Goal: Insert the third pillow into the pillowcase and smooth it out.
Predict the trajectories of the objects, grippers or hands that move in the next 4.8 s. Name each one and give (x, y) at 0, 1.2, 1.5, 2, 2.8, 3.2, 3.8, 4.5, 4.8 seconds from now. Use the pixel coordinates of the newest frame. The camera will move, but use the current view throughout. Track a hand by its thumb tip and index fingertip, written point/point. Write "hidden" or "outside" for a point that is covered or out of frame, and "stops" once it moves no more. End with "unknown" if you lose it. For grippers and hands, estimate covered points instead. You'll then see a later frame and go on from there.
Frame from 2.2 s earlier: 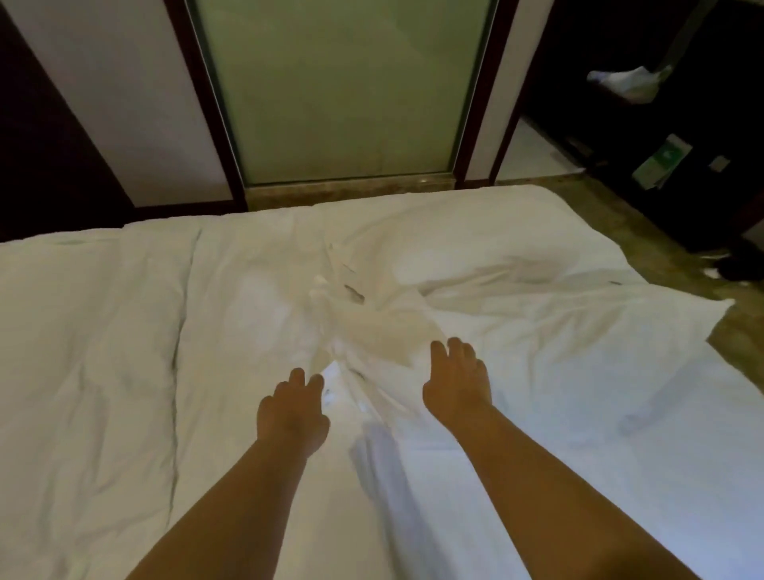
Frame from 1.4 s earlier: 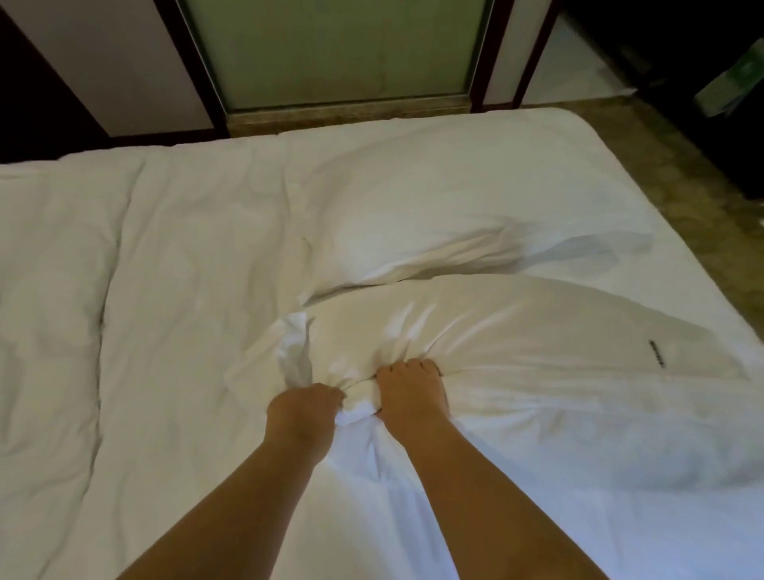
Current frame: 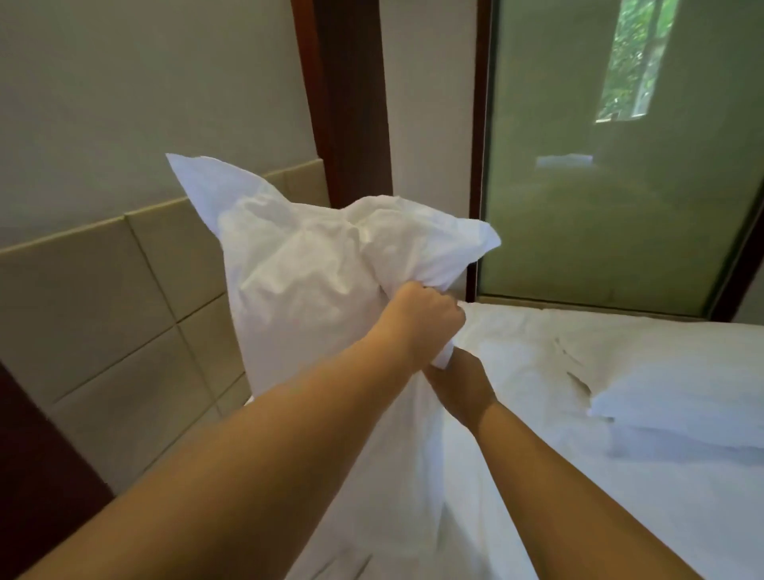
white pillow in pillowcase: (340, 329) (348, 385) (350, 375) (316, 399) (289, 265) (312, 241) (356, 274) (319, 266) (321, 263)
left hand: (406, 355)/(420, 352) (308, 309)/(318, 269) (290, 309)/(309, 258) (281, 337)/(277, 335) (246, 189)/(239, 192) (294, 168)/(295, 174) (337, 219)/(339, 222) (282, 223)/(279, 218) (296, 220)/(297, 220)
right hand: (430, 352)/(423, 363) (367, 313)/(374, 304) (326, 324)/(343, 293) (298, 331)/(309, 326) (296, 184)/(296, 180) (323, 161)/(320, 156) (358, 210)/(354, 205) (316, 222)/(311, 213) (300, 222)/(287, 215)

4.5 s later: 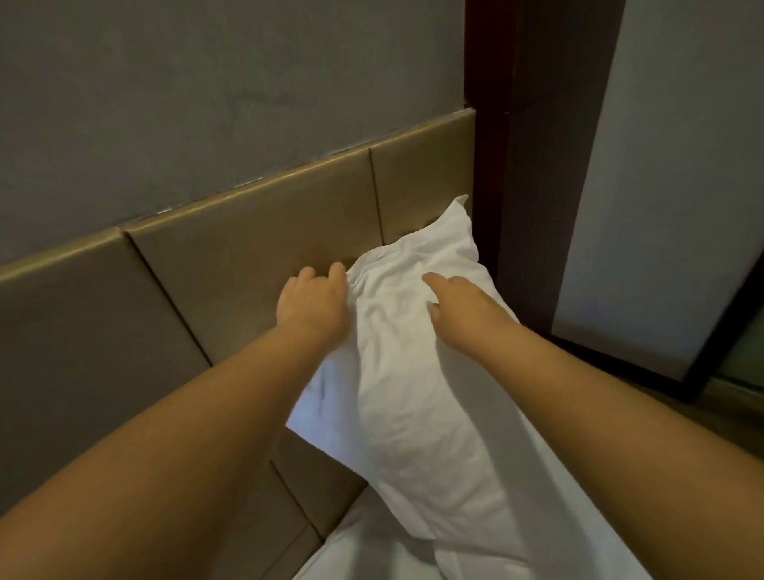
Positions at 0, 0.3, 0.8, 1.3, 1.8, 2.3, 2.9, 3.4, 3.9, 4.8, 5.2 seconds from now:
white pillow in pillowcase: (424, 401) (434, 404) (423, 394) (507, 491) stops
left hand: (342, 303)/(336, 286) (376, 311)/(381, 301) (243, 323)/(251, 292) outside unknown
right hand: (435, 303)/(426, 272) (387, 313)/(358, 284) (392, 298)/(374, 258) outside/(324, 552) unknown

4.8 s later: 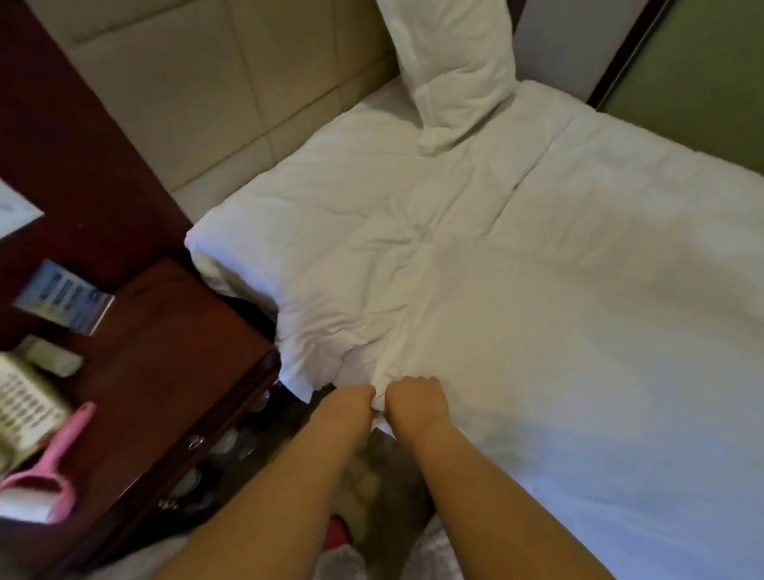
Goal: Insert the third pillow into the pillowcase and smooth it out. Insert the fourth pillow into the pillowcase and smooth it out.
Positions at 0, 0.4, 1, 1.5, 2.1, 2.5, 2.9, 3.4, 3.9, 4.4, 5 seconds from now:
white pillow in pillowcase: (585, 389) (569, 359) (523, 367) (520, 348) (585, 116) outside (325, 55) (310, 27) (273, 15) (275, 9) outside
left hand: (368, 407)/(362, 403) (354, 390)/(350, 401) (453, 318)/(415, 343) (471, 270)/(478, 285) outside outside outside outside outside outside outside
right hand: (392, 398)/(393, 398) (386, 395)/(399, 387) (433, 301)/(407, 298) (460, 260)/(458, 264) outside outside outside outside outside outside outside

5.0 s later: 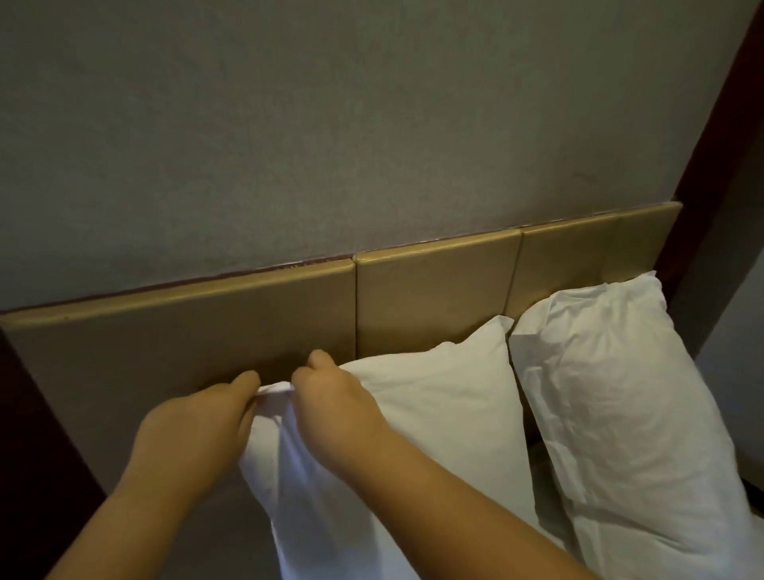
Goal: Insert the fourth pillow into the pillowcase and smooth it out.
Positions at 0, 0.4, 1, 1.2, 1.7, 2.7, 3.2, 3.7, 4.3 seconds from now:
white pillow in pillowcase: (412, 460) (404, 570) (414, 538) (426, 577) outside (443, 578) outside outside outside
left hand: (262, 408)/(258, 398) (268, 458)/(249, 450) outside outside outside outside outside outside outside
right hand: (299, 407)/(296, 388) (309, 487)/(307, 432) outside outside outside outside outside outside outside

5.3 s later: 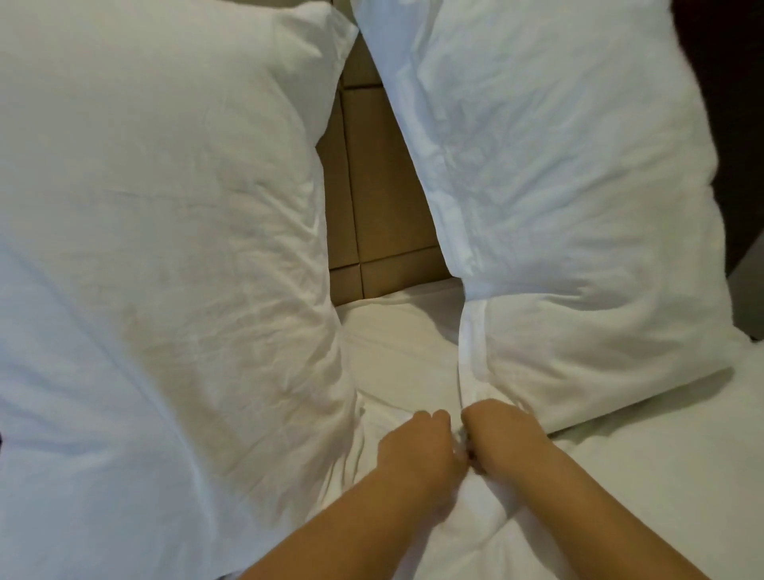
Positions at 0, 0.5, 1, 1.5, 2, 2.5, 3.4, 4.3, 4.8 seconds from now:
white pillow in pillowcase: (573, 203) (508, 87) stops
white pillow in pillowcase: (167, 287) (167, 287) (167, 287) (182, 183) (83, 126) (16, 89) outside outside outside
right hand: (468, 433)/(467, 428) (525, 458)/(553, 455) (304, 5)/(299, 20) (222, 82)/(236, 61) outside outside outside outside outside

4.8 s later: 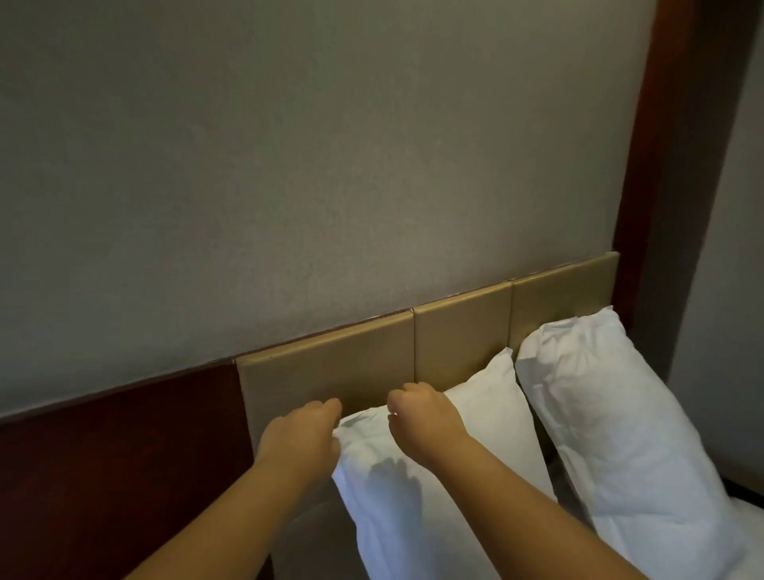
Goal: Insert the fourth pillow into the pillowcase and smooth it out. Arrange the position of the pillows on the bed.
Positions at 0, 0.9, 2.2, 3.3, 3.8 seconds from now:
white pillow in pillowcase: (442, 496) (454, 562) outside outside outside
left hand: (337, 429)/(338, 425) outside outside outside outside
right hand: (390, 405)/(391, 403) outside outside outside outside

